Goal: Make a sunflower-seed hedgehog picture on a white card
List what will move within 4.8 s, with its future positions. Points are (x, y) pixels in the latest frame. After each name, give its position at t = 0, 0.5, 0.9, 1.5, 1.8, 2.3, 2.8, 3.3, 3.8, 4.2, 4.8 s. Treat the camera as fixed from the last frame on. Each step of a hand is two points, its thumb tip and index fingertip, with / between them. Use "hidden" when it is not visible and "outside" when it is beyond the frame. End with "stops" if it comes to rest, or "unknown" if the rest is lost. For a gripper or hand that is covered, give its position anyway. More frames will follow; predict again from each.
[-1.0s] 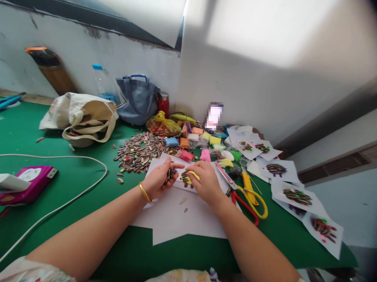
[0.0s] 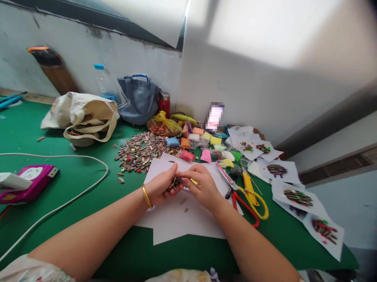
small blue clay bit: hidden hidden hidden (175, 228) (192, 267) stops
left hand: (178, 162)/(184, 181) (181, 164)/(187, 183) (187, 180)/(189, 181) (179, 166)/(184, 172) (183, 176)/(188, 175) (183, 173)/(188, 169) (179, 173)/(184, 172) stops
right hand: (185, 179)/(178, 172) (184, 184)/(179, 181) (187, 180)/(185, 183) (177, 222)/(175, 227) (189, 179)/(185, 177) (195, 175)/(193, 178) (194, 176)/(194, 179) stops

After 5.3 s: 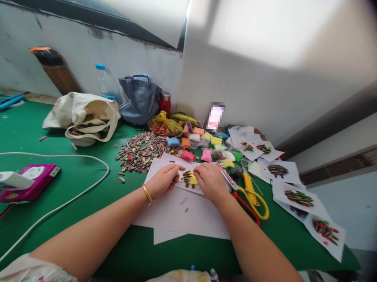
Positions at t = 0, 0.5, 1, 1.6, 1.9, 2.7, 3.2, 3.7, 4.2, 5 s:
sunflower seed: hidden hidden hidden hidden hidden hidden hidden hidden (187, 175) (193, 179)
left hand: (181, 167)/(185, 170) (184, 168)/(189, 178) (188, 176)/(183, 181) (184, 171)/(183, 175) (184, 172)/(183, 175) (185, 172)/(183, 175) (176, 160)/(185, 172) (185, 168)/(193, 180) (190, 178)/(185, 183) (186, 171)/(184, 175)
right hand: (195, 172)/(194, 174) (188, 178)/(186, 180) (190, 177)/(190, 182) (196, 177)/(197, 182) (194, 178)/(195, 183) (194, 177)/(195, 182) (194, 176)/(194, 179) (185, 183)/(182, 185) (192, 175)/(188, 177) (199, 180)/(195, 181)

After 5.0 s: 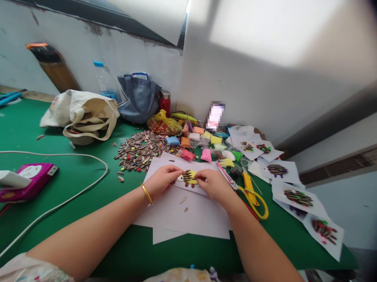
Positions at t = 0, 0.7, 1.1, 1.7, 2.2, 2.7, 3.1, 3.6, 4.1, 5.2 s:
sunflower seed: hidden hidden hidden hidden hidden hidden hidden (185, 177) (186, 173) (193, 170)
left hand: (186, 171)/(184, 174) (187, 172)/(185, 176) (187, 172)/(185, 176) (186, 172)/(185, 176) (187, 172)/(185, 176) (187, 172)/(185, 176) (177, 161)/(184, 173) (182, 166)/(184, 177) (187, 173)/(184, 178) (183, 169)/(181, 173)
right hand: (199, 180)/(194, 181) (195, 180)/(195, 184) (194, 179)/(195, 183) (196, 182)/(195, 184) (195, 180)/(193, 184) (194, 180)/(192, 184) (188, 182)/(187, 180) (189, 178)/(187, 181) (187, 178)/(187, 176) (198, 169)/(196, 172)

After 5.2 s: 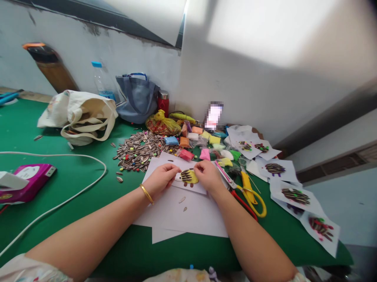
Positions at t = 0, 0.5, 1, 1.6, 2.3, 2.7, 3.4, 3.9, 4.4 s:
sunflower seed: hidden hidden hidden hidden hidden (180, 176) (193, 167) (191, 171) (191, 172)
left hand: (182, 169)/(180, 172) (182, 170)/(180, 173) (182, 171)/(180, 173) (182, 170)/(180, 173) (174, 160)/(183, 171) (179, 163)/(185, 177) (182, 168)/(181, 173) stops
right hand: (196, 169)/(195, 171) (195, 169)/(193, 172) (194, 169)/(193, 172) (194, 169)/(192, 172) (183, 180)/(179, 176) (186, 175)/(185, 179) (197, 167)/(197, 170) (195, 171)/(194, 173) (194, 171)/(194, 174)

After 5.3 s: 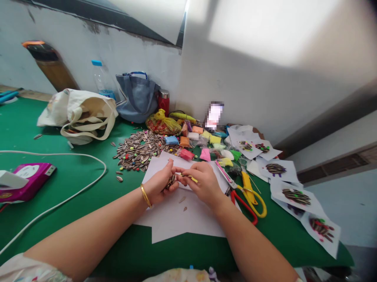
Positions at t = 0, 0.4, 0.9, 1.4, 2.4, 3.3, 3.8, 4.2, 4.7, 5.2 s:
handful of sunflower seeds: (171, 181) (174, 187) hidden hidden hidden (168, 181) (172, 190) hidden hidden hidden
sunflower seed: hidden hidden hidden hidden hidden hidden hidden (185, 172) (197, 171) (194, 175)
left hand: (173, 158)/(186, 171) (179, 163)/(189, 181) (188, 175)/(183, 179) (182, 169)/(181, 173) (181, 169)/(181, 172) (171, 157)/(183, 169) (178, 162)/(188, 183) (187, 173)/(182, 177) (183, 170)/(182, 174) (183, 170)/(181, 174)
right hand: (186, 176)/(183, 176) (179, 185)/(179, 184) (189, 177)/(181, 175) (197, 171)/(196, 172) (196, 174)/(195, 178) (194, 172)/(194, 172) (178, 186)/(175, 186) (191, 177)/(185, 175) (201, 172)/(199, 173) (197, 177)/(194, 180)

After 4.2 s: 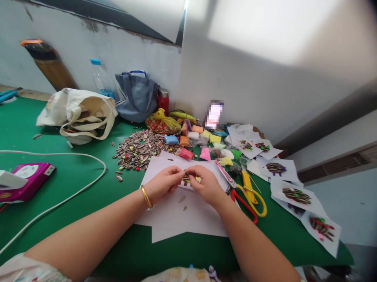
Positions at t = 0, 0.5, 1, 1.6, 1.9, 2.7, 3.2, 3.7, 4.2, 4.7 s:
sunflower seed: (184, 172) (197, 171) (194, 175) (192, 175) (192, 175) hidden hidden hidden hidden hidden
sunflower seed: hidden hidden hidden hidden hidden hidden (183, 178) (184, 173) (193, 172) (195, 178)
left hand: (187, 172)/(182, 177) (183, 170)/(181, 173) (183, 170)/(181, 174) (182, 170)/(180, 174) (181, 167)/(181, 173) (178, 162)/(187, 181) (186, 173)/(183, 179) (185, 171)/(179, 175) (184, 169)/(181, 176) (182, 165)/(179, 172)
right hand: (191, 176)/(185, 175) (201, 172)/(199, 172) (197, 176)/(194, 180) (195, 176)/(193, 182) (195, 176)/(193, 182) (177, 186)/(175, 187) (188, 178)/(186, 178) (188, 180)/(184, 177) (195, 172)/(195, 174) (199, 177)/(198, 180)

